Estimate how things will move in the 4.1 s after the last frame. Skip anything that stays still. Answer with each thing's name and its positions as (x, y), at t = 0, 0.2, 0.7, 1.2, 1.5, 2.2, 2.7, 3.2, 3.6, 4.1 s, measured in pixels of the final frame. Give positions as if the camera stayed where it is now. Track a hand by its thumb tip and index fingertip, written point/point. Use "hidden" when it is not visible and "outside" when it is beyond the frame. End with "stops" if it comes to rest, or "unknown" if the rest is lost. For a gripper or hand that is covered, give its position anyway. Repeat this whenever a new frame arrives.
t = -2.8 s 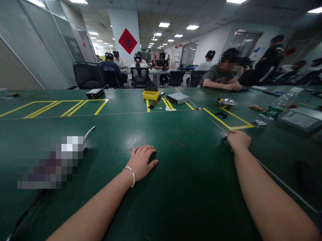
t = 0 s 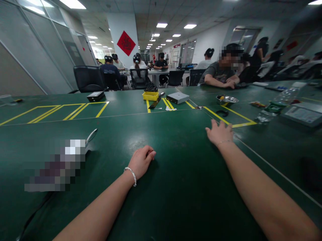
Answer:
small orange-red cap: hidden hidden hidden hidden hidden (162, 151) (160, 152) (160, 151) (160, 151) (155, 154)
right hand: (207, 128)/(212, 122) (224, 136)/(226, 135) (194, 133)/(191, 131) (160, 152)/(165, 149) (161, 152)/(162, 151) (161, 149)/(160, 149) (162, 152)/(160, 149) (161, 153)/(160, 149) (161, 154)/(159, 150) (160, 154)/(154, 154)

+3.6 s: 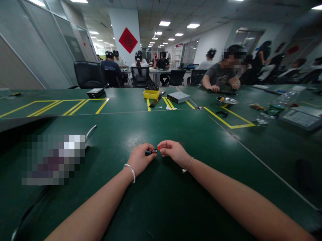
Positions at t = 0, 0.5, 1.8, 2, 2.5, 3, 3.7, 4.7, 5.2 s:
small black and silver component: (151, 153) (150, 152) (151, 152) (151, 153) (164, 142) (226, 135) (227, 137) (225, 130) (168, 142)
small orange-red cap: (159, 148) (155, 151) (154, 152) (154, 153) (166, 141) (228, 134) stops
right hand: (160, 152)/(158, 147) (159, 151)/(153, 152) (158, 152)/(154, 150) (157, 153)/(156, 152) (168, 140)/(168, 138) (228, 134)/(227, 135) (161, 152)/(158, 140) (226, 133)/(225, 131) (171, 144)/(170, 142)

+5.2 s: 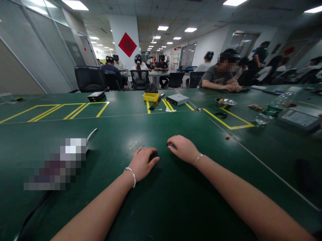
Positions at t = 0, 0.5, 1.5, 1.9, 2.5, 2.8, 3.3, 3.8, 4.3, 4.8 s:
small black and silver component: (168, 145) (162, 148) (150, 156) (151, 156) (150, 156) (151, 155) (153, 151) (151, 154) stops
small orange-red cap: (227, 138) (227, 138) (157, 154) (158, 153) (160, 151) (159, 153) (161, 148) (159, 152) (154, 151) (153, 153)
left hand: (158, 158)/(158, 153) (155, 154)/(155, 159) (153, 158)/(152, 156) (153, 158)/(154, 154) (154, 159)/(152, 156) (154, 158)/(154, 155) (153, 155)/(157, 149) (154, 157)/(155, 153) (155, 156)/(154, 154) (152, 155)/(151, 155)
right hand: (171, 146)/(170, 144) (178, 139)/(178, 130) (158, 150)/(159, 150) (161, 150)/(163, 150) (159, 147)/(159, 151) (159, 150)/(158, 151) (161, 146)/(160, 148) (159, 154)/(159, 150) (160, 155)/(155, 149) (157, 158)/(154, 149)

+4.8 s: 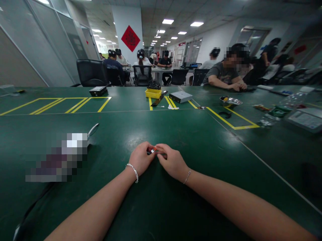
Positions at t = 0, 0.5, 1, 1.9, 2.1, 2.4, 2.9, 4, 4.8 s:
small black and silver component: (151, 152) (163, 145) (228, 137) (234, 139) (234, 139) hidden hidden (153, 153) (155, 149)
small orange-red cap: (155, 151) (165, 144) (230, 135) (236, 137) (236, 137) (236, 137) (236, 137) (236, 137) (187, 135)
left hand: (154, 152)/(153, 152) (158, 156)/(157, 149) (156, 156)/(158, 152) (155, 155)/(157, 141) (157, 156)/(157, 140) (158, 155)/(158, 142) unknown
right hand: (159, 155)/(156, 146) (168, 142)/(167, 142) (232, 134)/(230, 136) (157, 160)/(152, 148) (188, 136)/(184, 130) (228, 137)/(226, 137) (228, 134)/(225, 134) (183, 136)/(181, 134) (188, 137)/(185, 135)

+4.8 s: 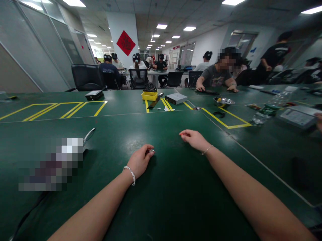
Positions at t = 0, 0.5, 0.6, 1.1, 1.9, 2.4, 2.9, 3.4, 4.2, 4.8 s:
small black and silver component: (152, 151) (152, 153) (153, 153) (151, 155) (153, 152) (151, 154) (147, 153) (149, 154) (209, 130) (219, 134)
small orange-red cap: (181, 135) (160, 150) (160, 150) (161, 148) (160, 149) (156, 152) (151, 152) (153, 152) (211, 128) (220, 134)
right hand: (184, 138)/(181, 136) (159, 150)/(159, 149) (159, 149)/(157, 150) (161, 147)/(160, 149) (160, 152)/(158, 149) (157, 153)/(157, 152) (156, 160)/(150, 150) (155, 155)/(149, 151) (210, 129)/(209, 128) (182, 133)/(183, 123)

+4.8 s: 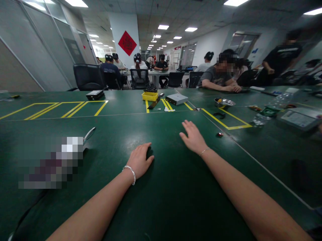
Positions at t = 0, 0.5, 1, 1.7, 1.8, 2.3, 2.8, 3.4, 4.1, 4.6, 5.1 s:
small black and silver component: (219, 135) (219, 135) (198, 138) (166, 142) (164, 144) (152, 156) (149, 151) (149, 151) (150, 152) stops
small orange-red cap: (220, 134) (220, 134) (220, 134) (220, 134) (220, 134) (206, 132) (196, 131) (161, 148) (159, 146) (157, 148) (156, 148)
left hand: (152, 156)/(151, 144) (154, 158)/(153, 144) (153, 158)/(153, 147) (156, 160)/(156, 149) (155, 160)/(157, 151) (153, 158)/(151, 156) (149, 152)/(151, 148) (149, 153)/(151, 149) (151, 154)/(153, 150) stops
right hand: (181, 134)/(183, 123) (181, 136)/(178, 131) (219, 135)/(215, 135) (168, 145)/(164, 137) (156, 156)/(152, 142) (208, 132)/(206, 126) (198, 132)/(194, 131) (162, 148)/(159, 147) (160, 148)/(158, 146) (160, 147)/(157, 147) (158, 149)/(157, 147)

